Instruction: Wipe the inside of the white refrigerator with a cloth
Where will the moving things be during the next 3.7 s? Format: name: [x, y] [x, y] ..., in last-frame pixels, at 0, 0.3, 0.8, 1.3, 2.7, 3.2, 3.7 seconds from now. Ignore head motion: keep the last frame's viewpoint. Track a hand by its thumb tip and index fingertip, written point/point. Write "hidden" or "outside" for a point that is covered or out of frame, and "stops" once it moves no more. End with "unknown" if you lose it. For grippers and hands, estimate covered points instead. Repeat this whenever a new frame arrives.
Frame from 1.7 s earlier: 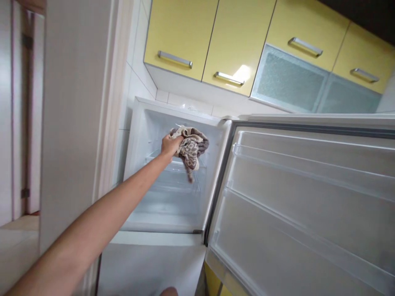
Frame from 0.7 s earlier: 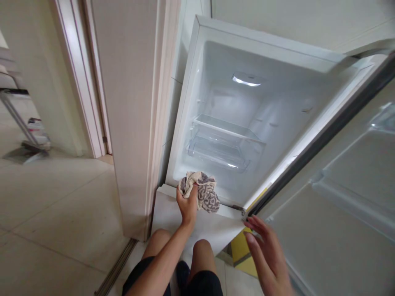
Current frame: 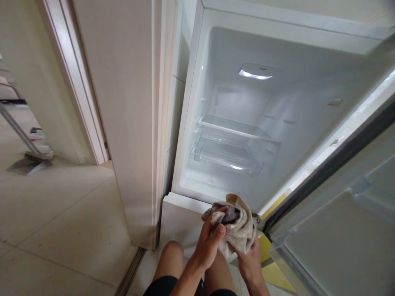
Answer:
beige and brown patterned cloth: [233, 224] [229, 224] [199, 235] [196, 213] hidden hidden [189, 172]
left hand: [221, 224]/[225, 208] [205, 218]/[201, 201] unknown
right hand: [227, 233]/[235, 217] [225, 231]/[236, 216] [202, 237]/[214, 204] [195, 223]/[201, 206] unknown

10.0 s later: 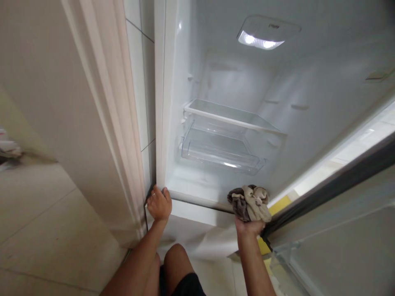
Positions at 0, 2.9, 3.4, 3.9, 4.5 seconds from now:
beige and brown patterned cloth: [249, 203] hidden hidden hidden [242, 136]
left hand: [164, 187]/[155, 186] [160, 198]/[155, 189] [164, 201]/[159, 192] [265, 200]/[234, 162] [238, 125]/[218, 126]

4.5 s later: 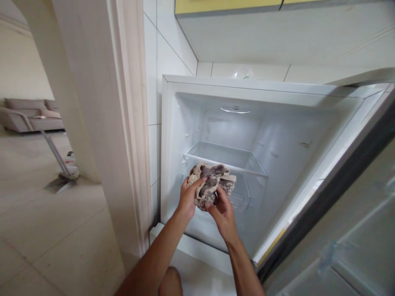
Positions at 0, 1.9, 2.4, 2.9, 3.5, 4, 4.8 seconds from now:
beige and brown patterned cloth: [211, 184] [210, 165] [220, 174] [232, 186] [214, 181] [211, 171] [207, 159]
left hand: [206, 178]/[200, 173] [215, 164]/[213, 160] unknown
right hand: [207, 203]/[211, 183] [220, 197]/[214, 203] [220, 198]/[214, 204] [220, 196]/[215, 202] [218, 195]/[215, 201] [218, 195]/[215, 202] [219, 198]/[215, 204]

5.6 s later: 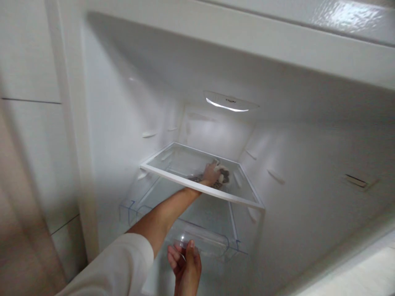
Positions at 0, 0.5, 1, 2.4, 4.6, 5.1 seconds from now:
beige and brown patterned cloth: [216, 176] [240, 205] [236, 228] outside [175, 160] [188, 165]
left hand: [219, 172]/[221, 169] [241, 205]/[245, 201] [227, 232]/[239, 232] outside/[94, 274] [105, 216]/[98, 207] [106, 215]/[98, 207]
right hand: [193, 241]/[185, 245] [193, 242]/[186, 244] [191, 242]/[185, 243] outside/[193, 260] [176, 153]/[178, 152] [190, 159]/[194, 164]

